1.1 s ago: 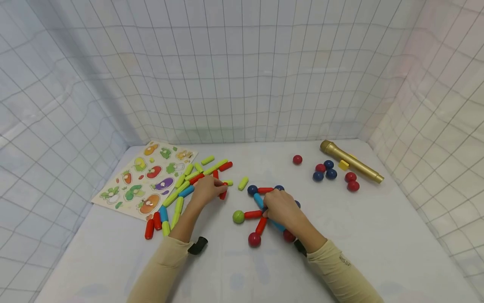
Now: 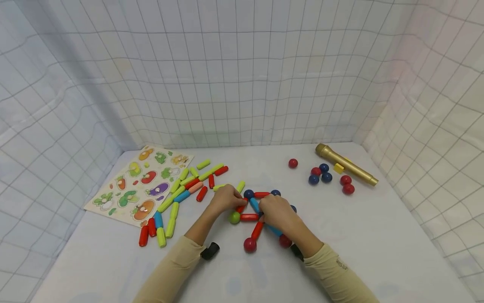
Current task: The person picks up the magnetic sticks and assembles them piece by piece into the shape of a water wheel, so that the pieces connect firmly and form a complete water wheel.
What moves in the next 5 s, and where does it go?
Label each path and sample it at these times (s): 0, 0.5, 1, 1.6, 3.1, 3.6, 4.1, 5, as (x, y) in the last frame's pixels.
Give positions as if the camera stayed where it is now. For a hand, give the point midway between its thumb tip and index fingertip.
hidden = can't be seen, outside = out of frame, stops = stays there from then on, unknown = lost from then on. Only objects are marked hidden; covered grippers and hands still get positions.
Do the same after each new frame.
red magnetic stick: (241, 208) (243, 205) (243, 202) (253, 195) (258, 194) (258, 194) (266, 193) hidden
lime green magnetic stick: (240, 187) (240, 187) (237, 192) (226, 199) (239, 208) (236, 206) (247, 199) (256, 197)
red magnetic stick: (202, 194) (202, 194) (202, 194) (202, 194) (202, 194) (204, 190) (214, 206) (236, 216)
left hand: (237, 203) (229, 183) (230, 188) (221, 194) (227, 201) (196, 191) (209, 203) (229, 216)

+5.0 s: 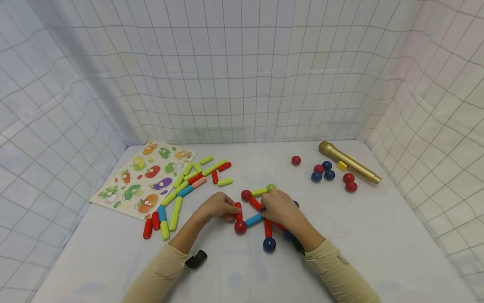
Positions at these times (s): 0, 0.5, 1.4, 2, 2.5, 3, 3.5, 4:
lime green magnetic stick: (259, 192) (259, 192) (259, 192) (269, 188) hidden hidden hidden hidden
red magnetic stick: (238, 211) (242, 209) (241, 208) (250, 193) (253, 190) stops
red magnetic stick: (215, 177) (215, 177) (216, 181) (228, 197) (237, 211) (239, 210) stops
left hand: (232, 211) (236, 208) (207, 174) (221, 193) (231, 208) (233, 209) (229, 200) (221, 182)

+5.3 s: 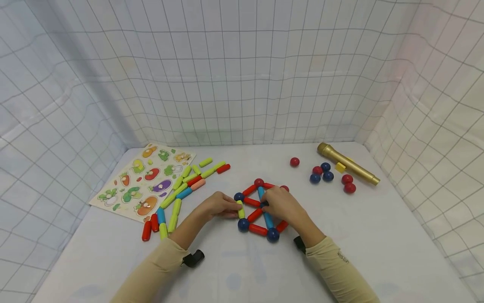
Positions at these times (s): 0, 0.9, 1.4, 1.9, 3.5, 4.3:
magnetic stick-and-ball wheel: (264, 209) (258, 210) (253, 211) (250, 210) stops
red magnetic stick: hidden hidden hidden (273, 205) (274, 204) (270, 194)
lime green magnetic stick: hidden hidden (266, 197) (257, 191) (258, 190) (246, 188)
red magnetic stick: (271, 186) (258, 189) (243, 191) (233, 194) hidden (231, 202)
red magnetic stick: (249, 190) (238, 197) (225, 204) (224, 215) (228, 220) (235, 224)
lime green magnetic stick: (240, 210) (236, 221) (232, 228) (241, 234) (244, 234) (261, 232)
light blue magnetic stick: (184, 193) (184, 193) (184, 193) (188, 191) (251, 198) (254, 202)
left hand: (234, 208) (220, 207) (218, 215) (182, 191) (246, 199) (219, 208)
right hand: (253, 208) (248, 210) (265, 234) (271, 223) (271, 219) (278, 194)

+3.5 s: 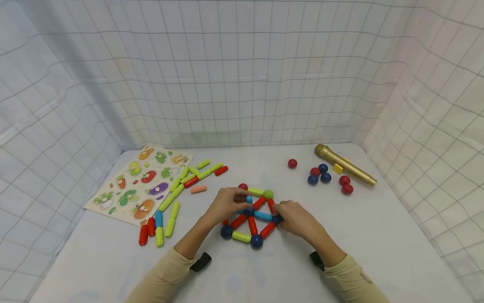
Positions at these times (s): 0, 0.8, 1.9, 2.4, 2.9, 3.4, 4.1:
red magnetic stick: (271, 206) (268, 196) stops
lime green magnetic stick: (256, 192) (243, 191) stops
lime green magnetic stick: (241, 237) (260, 235) stops
peach magnetic stick: (199, 189) (199, 189) (199, 189) (199, 189) (205, 186) (239, 177) (245, 181)
dark blue magnetic ball: (313, 179) (313, 179) (254, 191) (252, 195) stops
left hand: (243, 201) (216, 210) (218, 216) (212, 209) (200, 185) (229, 174) (209, 176)
right hand: (269, 222) (276, 196) (247, 194) (243, 199) stops

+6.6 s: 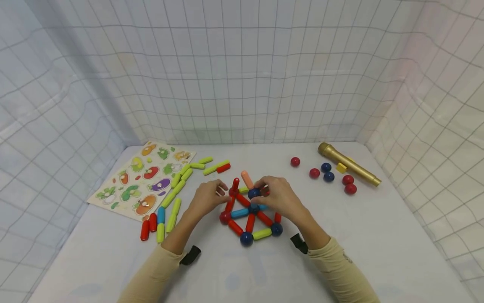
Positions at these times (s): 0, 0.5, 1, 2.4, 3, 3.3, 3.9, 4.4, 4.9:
red magnetic ball: (314, 173) (314, 173) hidden (236, 173) stops
lime green magnetic stick: (176, 206) (176, 206) (176, 206) (176, 206) (176, 206) (176, 206) hidden hidden (188, 188)
left hand: (223, 196) (219, 216) (219, 217) (219, 218) (218, 216) (213, 210) (179, 201) (171, 202) (186, 190)
right hand: (245, 195) (249, 189) (304, 168) (225, 174) (235, 183) (240, 198) (239, 197) stops

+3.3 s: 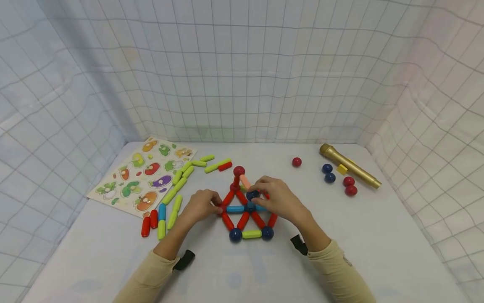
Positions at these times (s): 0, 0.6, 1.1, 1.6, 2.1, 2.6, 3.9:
lime green magnetic stick: (178, 203) hidden hidden (190, 186) (236, 184) (239, 187) (239, 187)
lime green magnetic stick: (161, 230) (161, 230) (161, 230) (161, 230) (161, 230) (161, 230) (161, 214)
left hand: (214, 208) (180, 199) (173, 200) (187, 188) (228, 183) (212, 196) (157, 213)

